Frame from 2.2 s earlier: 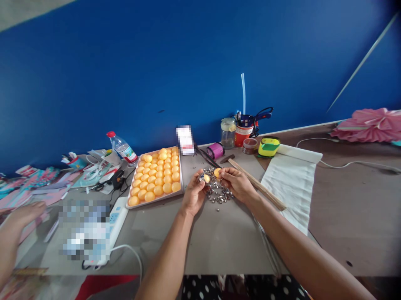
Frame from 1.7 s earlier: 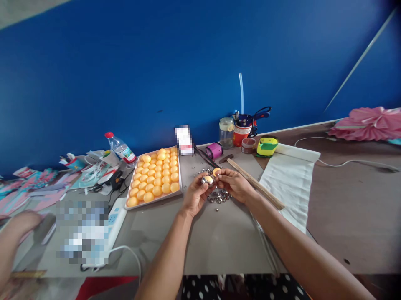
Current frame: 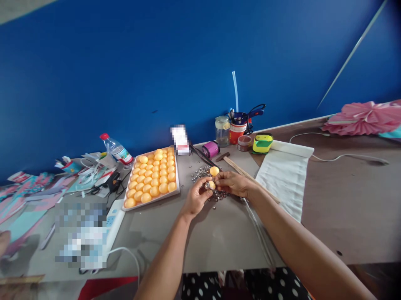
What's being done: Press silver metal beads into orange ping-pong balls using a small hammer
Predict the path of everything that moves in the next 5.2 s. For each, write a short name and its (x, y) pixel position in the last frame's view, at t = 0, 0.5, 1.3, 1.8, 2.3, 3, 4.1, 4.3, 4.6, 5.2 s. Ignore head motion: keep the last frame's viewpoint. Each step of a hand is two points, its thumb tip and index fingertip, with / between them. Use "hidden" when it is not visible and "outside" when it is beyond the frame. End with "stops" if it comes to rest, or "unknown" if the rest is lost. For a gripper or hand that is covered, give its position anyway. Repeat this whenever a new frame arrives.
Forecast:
orange ping-pong ball studded with silver beads: (211, 185) (211, 185) (204, 179) (204, 179) (204, 179) (204, 179) (207, 181) (208, 182) (210, 182) (211, 185)
left hand: (214, 191)/(212, 180) (214, 190)/(212, 178) (206, 184)/(203, 174) (206, 184)/(203, 174) (206, 183)/(203, 174) (206, 183)/(203, 174) (210, 185)/(206, 174) (211, 187)/(208, 175) (211, 187)/(210, 176) (214, 191)/(214, 179)
right hand: (215, 183)/(217, 182) (214, 182)/(217, 181) (216, 182)/(215, 184) (217, 175)/(216, 178) (216, 177)/(212, 175) (214, 175)/(213, 177) (211, 179)/(213, 180) (212, 179)/(213, 181) (214, 181)/(215, 182) (213, 184)/(217, 184)

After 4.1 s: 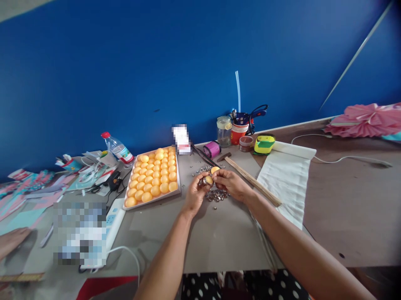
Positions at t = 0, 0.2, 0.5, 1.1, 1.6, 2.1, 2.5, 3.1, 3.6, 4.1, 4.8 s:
left hand: (211, 185)/(208, 174) (213, 187)/(210, 175) (213, 187)/(212, 176) (216, 191)/(215, 179) (215, 190)/(214, 178) (212, 187)/(210, 175) (206, 183)/(204, 173) (203, 181)/(201, 171) (203, 180)/(201, 171) (206, 181)/(202, 173) (207, 182)/(203, 173)
right hand: (213, 179)/(215, 180) (213, 179)/(215, 181) (215, 181)/(217, 182) (214, 184)/(218, 184) (215, 184)/(218, 183) (218, 171)/(218, 175) (220, 186)/(216, 185) (221, 188)/(219, 190) (219, 190)/(218, 192) (215, 195)/(214, 193) (215, 177)/(215, 179)

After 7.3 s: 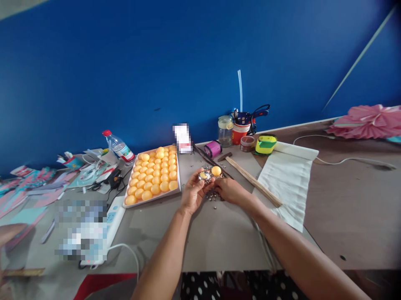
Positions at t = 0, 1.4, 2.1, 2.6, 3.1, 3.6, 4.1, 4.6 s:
orange ping-pong ball studded with silver beads: (205, 177) (205, 178) (208, 181) (209, 181) (210, 182) (210, 183) (206, 179) (205, 179)
left hand: (205, 181)/(203, 171) (207, 182)/(205, 172) (213, 185)/(210, 175) (213, 186)/(210, 176) (215, 187)/(211, 177) (214, 188)/(211, 177) (209, 182)/(203, 174) (211, 185)/(202, 171)
right hand: (217, 188)/(215, 190) (218, 171)/(219, 174) (213, 180)/(216, 181) (215, 181)/(217, 181) (214, 182)/(218, 181) (211, 183)/(218, 182) (218, 179)/(218, 179) (216, 186)/(215, 187)

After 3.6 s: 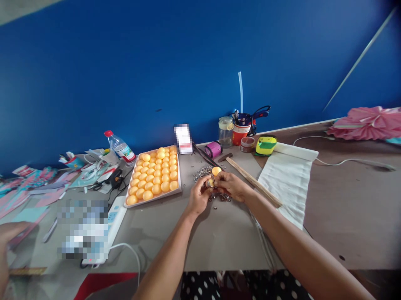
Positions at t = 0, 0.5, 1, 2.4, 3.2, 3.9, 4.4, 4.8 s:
left hand: (214, 188)/(212, 177) (209, 182)/(203, 174) (212, 185)/(202, 171) (211, 185)/(206, 173) (217, 188)/(212, 175) (217, 191)/(214, 177) (219, 192)/(217, 180) (212, 186)/(208, 174)
right hand: (212, 183)/(218, 182) (218, 179)/(218, 179) (217, 186)/(215, 187) (216, 177)/(217, 177) (213, 183)/(215, 184) (213, 186)/(216, 184) (212, 187)/(217, 185) (221, 180)/(218, 179)

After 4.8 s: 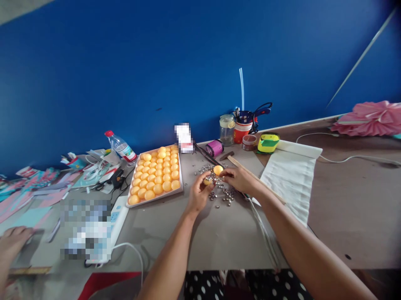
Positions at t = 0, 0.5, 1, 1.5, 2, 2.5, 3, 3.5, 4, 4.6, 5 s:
left hand: (213, 185)/(209, 173) (205, 178)/(205, 174) (204, 178)/(203, 175) (204, 178)/(202, 174) (209, 180)/(206, 175) (208, 181)/(206, 175) (211, 183)/(208, 177) (202, 177)/(200, 170) (208, 181)/(204, 173) (212, 182)/(207, 174) (208, 180)/(203, 173)
right hand: (222, 179)/(219, 178) (221, 185)/(218, 184) (221, 179)/(218, 180) (213, 178)/(214, 178) (211, 181)/(212, 181) (211, 182)/(213, 182) (210, 182)/(215, 183) (222, 178)/(219, 178) (224, 181)/(221, 183) (220, 176)/(215, 176) (218, 174)/(216, 173)

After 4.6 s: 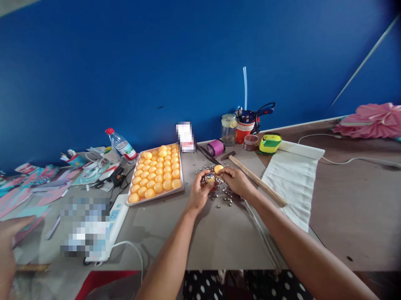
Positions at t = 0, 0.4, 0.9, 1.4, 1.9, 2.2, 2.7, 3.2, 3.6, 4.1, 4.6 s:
right hand: (222, 176)/(217, 176) (221, 174)/(218, 173) (215, 180)/(216, 180) (214, 180)/(218, 182) (213, 182)/(219, 183) (212, 182)/(216, 184) (214, 180)/(217, 183) (214, 176)/(220, 183) (226, 182)/(223, 179) (223, 183)/(222, 185) (224, 175)/(222, 179)

